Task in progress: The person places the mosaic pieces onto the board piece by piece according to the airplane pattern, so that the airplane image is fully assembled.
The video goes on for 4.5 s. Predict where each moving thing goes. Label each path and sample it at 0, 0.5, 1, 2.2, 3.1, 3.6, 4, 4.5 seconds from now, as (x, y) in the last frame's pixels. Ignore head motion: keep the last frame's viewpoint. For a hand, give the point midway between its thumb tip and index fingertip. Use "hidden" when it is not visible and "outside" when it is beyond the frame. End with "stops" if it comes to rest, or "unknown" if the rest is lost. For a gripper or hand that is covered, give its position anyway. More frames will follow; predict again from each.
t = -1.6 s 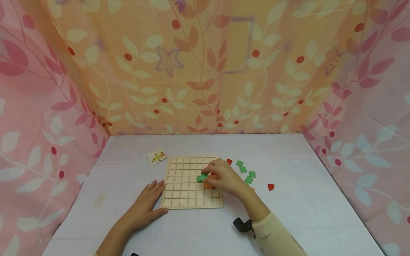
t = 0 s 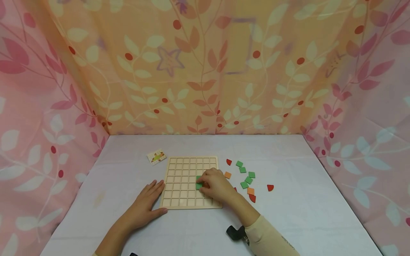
right hand: (197, 187) (197, 187) (197, 187) (223, 170) (250, 169) (252, 172) stops

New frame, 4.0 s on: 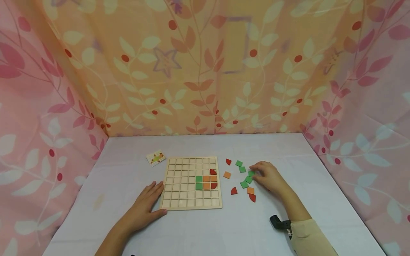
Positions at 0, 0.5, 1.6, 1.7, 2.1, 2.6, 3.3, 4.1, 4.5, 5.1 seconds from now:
green square tile: (251, 174) (252, 174) (244, 166) (241, 165) (228, 164) (216, 166) (196, 173) (191, 178) stops
right hand: (252, 173) (251, 174) (243, 167) (241, 166) (227, 165) (214, 167) (194, 174) (189, 179) stops

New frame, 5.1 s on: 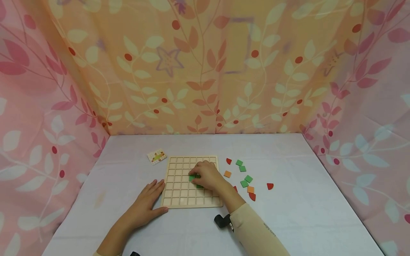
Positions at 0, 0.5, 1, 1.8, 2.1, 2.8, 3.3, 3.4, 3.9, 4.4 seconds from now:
right hand: (189, 179) (190, 176) (214, 167) (244, 174) (247, 175) (247, 179) stops

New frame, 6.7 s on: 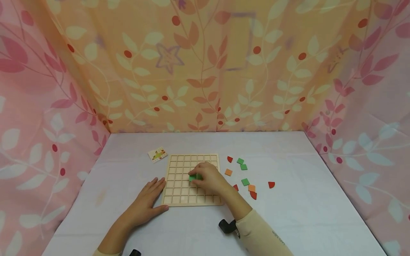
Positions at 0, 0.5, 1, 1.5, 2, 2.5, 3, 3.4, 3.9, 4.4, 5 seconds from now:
right hand: (189, 180) (189, 182) (190, 184) (189, 185) (188, 185) (189, 183) (192, 174) (202, 167) (220, 167) (225, 168) (226, 170)

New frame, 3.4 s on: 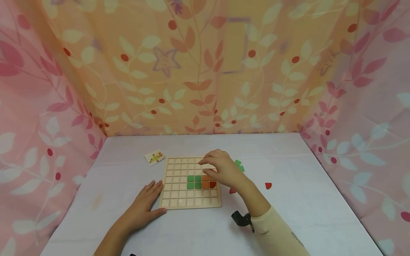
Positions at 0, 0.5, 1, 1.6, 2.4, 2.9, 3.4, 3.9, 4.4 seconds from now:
orange square tile: (226, 174) (226, 174) (226, 174) (226, 174) (226, 175) (226, 174) (225, 174) (223, 170) (212, 167)
right hand: (200, 169) (217, 169) (223, 170) (224, 172) (224, 175) (223, 176) (223, 175) (220, 171) (209, 167)

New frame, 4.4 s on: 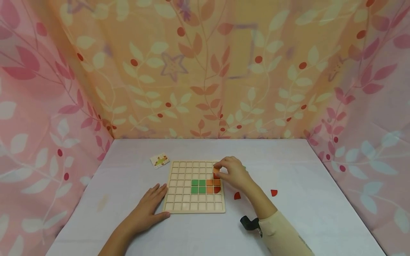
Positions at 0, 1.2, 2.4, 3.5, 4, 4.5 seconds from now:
orange square tile: (217, 171) (195, 174) stops
right hand: (213, 171) (191, 175) (191, 176) (193, 174) (203, 168) (214, 163)

